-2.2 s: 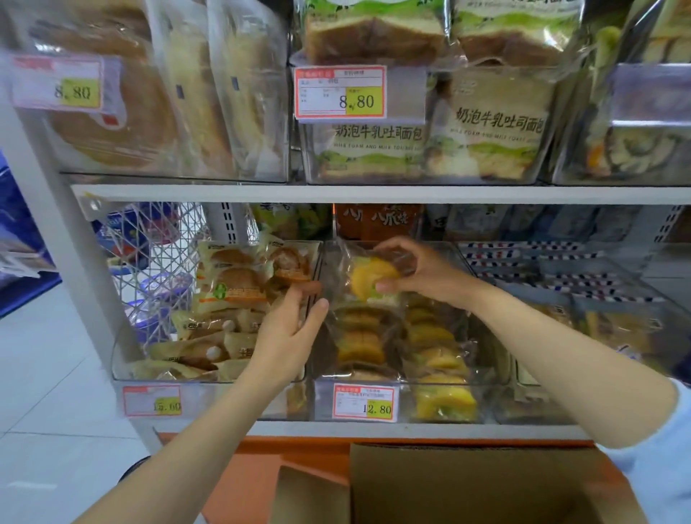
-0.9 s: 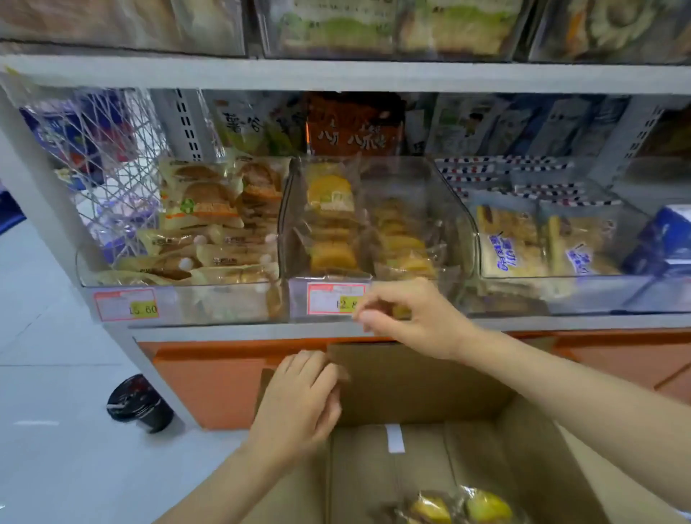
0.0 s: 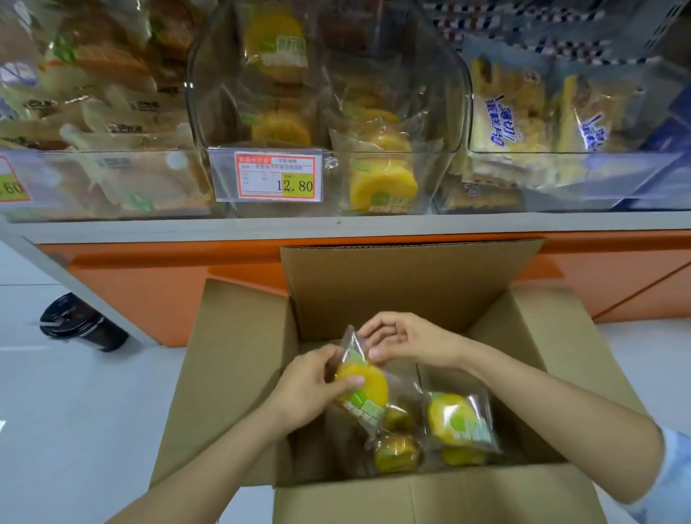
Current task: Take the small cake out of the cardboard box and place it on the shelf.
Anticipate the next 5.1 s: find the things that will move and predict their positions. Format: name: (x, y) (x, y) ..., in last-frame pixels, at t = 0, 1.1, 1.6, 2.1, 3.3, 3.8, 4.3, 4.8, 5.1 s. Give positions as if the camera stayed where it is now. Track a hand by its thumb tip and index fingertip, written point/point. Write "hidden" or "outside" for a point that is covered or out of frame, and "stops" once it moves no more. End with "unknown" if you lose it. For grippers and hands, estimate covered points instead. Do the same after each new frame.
wrapped small yellow cake: (363, 388) (202, 160) (68, 3) outside (381, 34) (371, 40) stops
wrapped small yellow cake: (455, 418) (407, 232) (268, 32) hidden (268, 58) stops
wrapped small yellow cake: (396, 454) (396, 454) hidden hidden hidden hidden (399, 456) (394, 386) (385, 365)
left hand: (365, 379)/(349, 366) (202, 176)/(174, 203) (74, 28)/(65, 52) outside (378, 17)/(368, 1) (329, 287)/(337, 282) (291, 369)/(286, 350) (396, 379)/(379, 362) (377, 355)/(361, 349)
right hand: (371, 355)/(362, 338) (422, 224)/(407, 202) (275, 26)/(279, 12) outside (430, 26)/(421, 9) (397, 241)/(389, 248) (398, 446)/(391, 436) (392, 355)/(392, 364) (442, 345)/(443, 336)

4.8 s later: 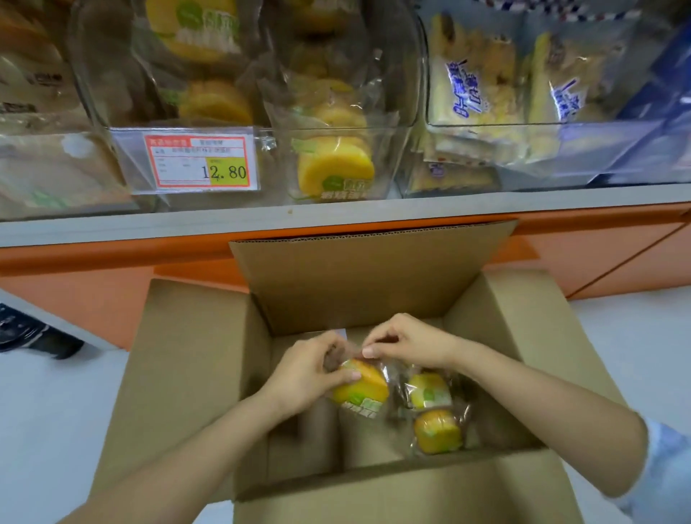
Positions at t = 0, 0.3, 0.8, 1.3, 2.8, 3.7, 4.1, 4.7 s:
wrapped small yellow cake: (360, 387) (348, 365) (332, 352) (215, 249) (338, 27) (329, 26) stops
wrapped small yellow cake: (412, 347) (412, 347) (390, 359) (352, 279) hidden hidden hidden hidden
wrapped small yellow cake: (428, 391) (428, 391) (428, 391) (428, 391) (428, 391) (428, 391) (420, 396) (379, 372)
left hand: (364, 377)/(349, 358) (345, 351)/(329, 345) (326, 338)/(317, 329) (164, 232)/(164, 204) outside (269, 367)/(267, 340) (261, 373)/(253, 345) (387, 367)/(376, 339)
right hand: (361, 350)/(361, 360) (418, 332)/(420, 322) (394, 371)/(400, 338) (384, 299)/(379, 231) (393, 9)/outside (395, 360)/(382, 344) (415, 395)/(412, 375) (388, 366)/(383, 341)

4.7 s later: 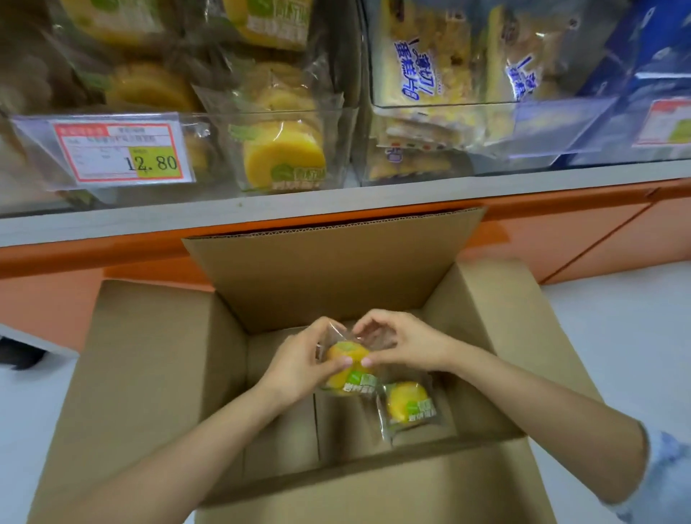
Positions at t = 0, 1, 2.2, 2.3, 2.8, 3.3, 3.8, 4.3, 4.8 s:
wrapped small yellow cake: (349, 367) (106, 262) outside outside (125, 35) (48, 12) stops
wrapped small yellow cake: (408, 402) (302, 286) (261, 6) (256, 2) outside outside stops
left hand: (355, 362)/(346, 333) (100, 237)/(64, 186) outside outside (95, 18)/outside outside outside outside outside
right hand: (358, 360)/(354, 335) (313, 295)/(302, 233) (245, 9)/outside (238, 4)/outside outside (66, 52)/outside outside outside outside

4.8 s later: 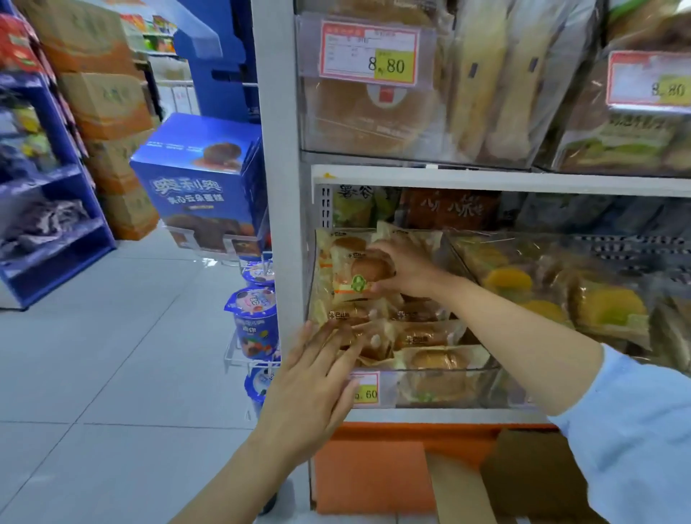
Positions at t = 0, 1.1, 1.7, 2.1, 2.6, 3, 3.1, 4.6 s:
brown bun in cream and orange wrapper: (365, 271) (406, 253) (404, 252) (413, 255) hidden hidden hidden (408, 256)
left hand: (355, 373)/(359, 335) (359, 263)/(360, 231) (357, 269)/(358, 229) (351, 285)/(345, 228) (358, 286)/(352, 243) (361, 285)/(350, 244) (365, 282)/(351, 242) (403, 280)/(385, 260)
right hand: (368, 289)/(366, 248) (410, 249)/(397, 231) (406, 261)/(399, 227) (389, 251)/(381, 216) (361, 265)/(368, 249) (363, 262)/(354, 231) (368, 263)/(359, 233) (448, 223)/(438, 207)

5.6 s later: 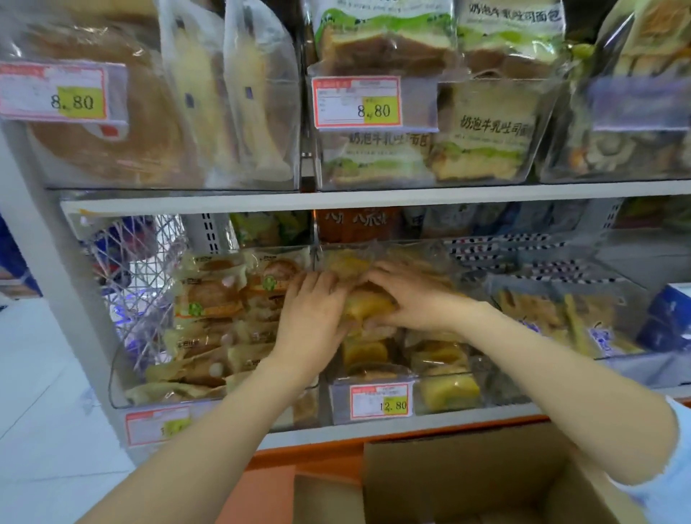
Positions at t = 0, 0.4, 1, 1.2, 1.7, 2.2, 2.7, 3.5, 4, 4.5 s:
wrapped small yellow cake: (356, 284) (356, 284) (356, 284) (356, 284) (356, 284) (356, 284) (351, 265) (361, 252) stops
wrapped small yellow cake: (367, 307) (372, 310) (372, 314) (373, 311) (377, 314) (375, 319) (374, 317) (369, 291) stops
wrapped small yellow cake: hidden (439, 311) (450, 320) (447, 294) (445, 300) (455, 307) stops
left hand: (349, 329)/(345, 292) (366, 324)/(354, 290) (368, 316)/(351, 289) (372, 312)/(357, 283) (378, 312)/(360, 280) (379, 330)/(354, 264) (378, 339)/(358, 279) (372, 306)/(355, 259) (363, 303)/(362, 261) (376, 319)/(362, 271)
right hand: (362, 318)/(354, 279) (409, 322)/(397, 281) (432, 337)/(429, 298) (435, 316)/(439, 274) (429, 321)/(430, 282) (369, 293)/(364, 278) (362, 270)/(361, 257) (370, 301)/(351, 255) (390, 330)/(387, 323) (380, 320)/(376, 325)

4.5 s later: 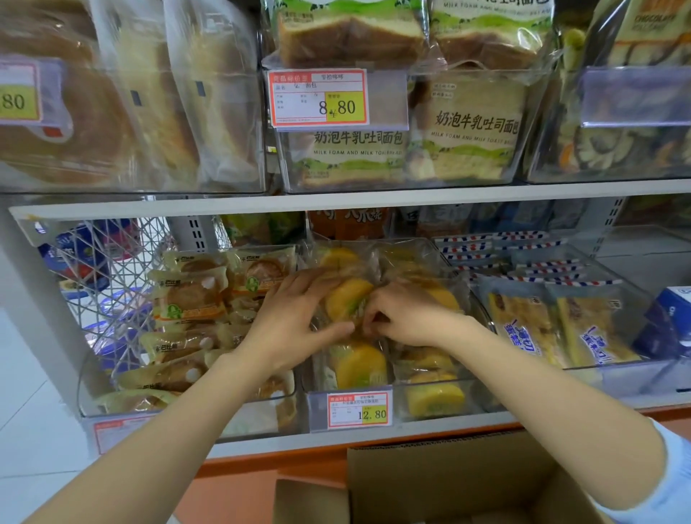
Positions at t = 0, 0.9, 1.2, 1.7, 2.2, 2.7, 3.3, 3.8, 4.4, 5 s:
wrapped small yellow cake: (339, 259) (339, 259) (339, 259) (339, 259) (340, 281) (342, 289) (346, 300) (346, 300) hidden hidden
wrapped small yellow cake: (350, 300) (364, 259) (348, 283) (353, 336) (360, 335) (353, 300) (367, 355) (360, 349) (348, 307) (361, 312)
wrapped small yellow cake: (437, 300) (437, 300) (437, 300) (437, 300) (437, 300) (437, 300) hidden hidden hidden (426, 308)
left hand: (354, 326)/(343, 274) (350, 376)/(328, 351) (337, 372)/(333, 362) (329, 326)/(316, 302) (352, 341)/(344, 309) (339, 356)/(321, 328) (317, 344)/(310, 353) (318, 350)/(314, 356) (345, 325)/(334, 272) (380, 324)/(356, 266)
right hand: (362, 325)/(359, 330) (378, 269)/(392, 256) (362, 289)/(365, 256) (361, 345)/(355, 317) (356, 302)/(344, 270) (370, 296)/(380, 289) (382, 346)/(368, 314) (372, 348)/(373, 325) (348, 301)/(343, 278) (420, 329)/(418, 284)

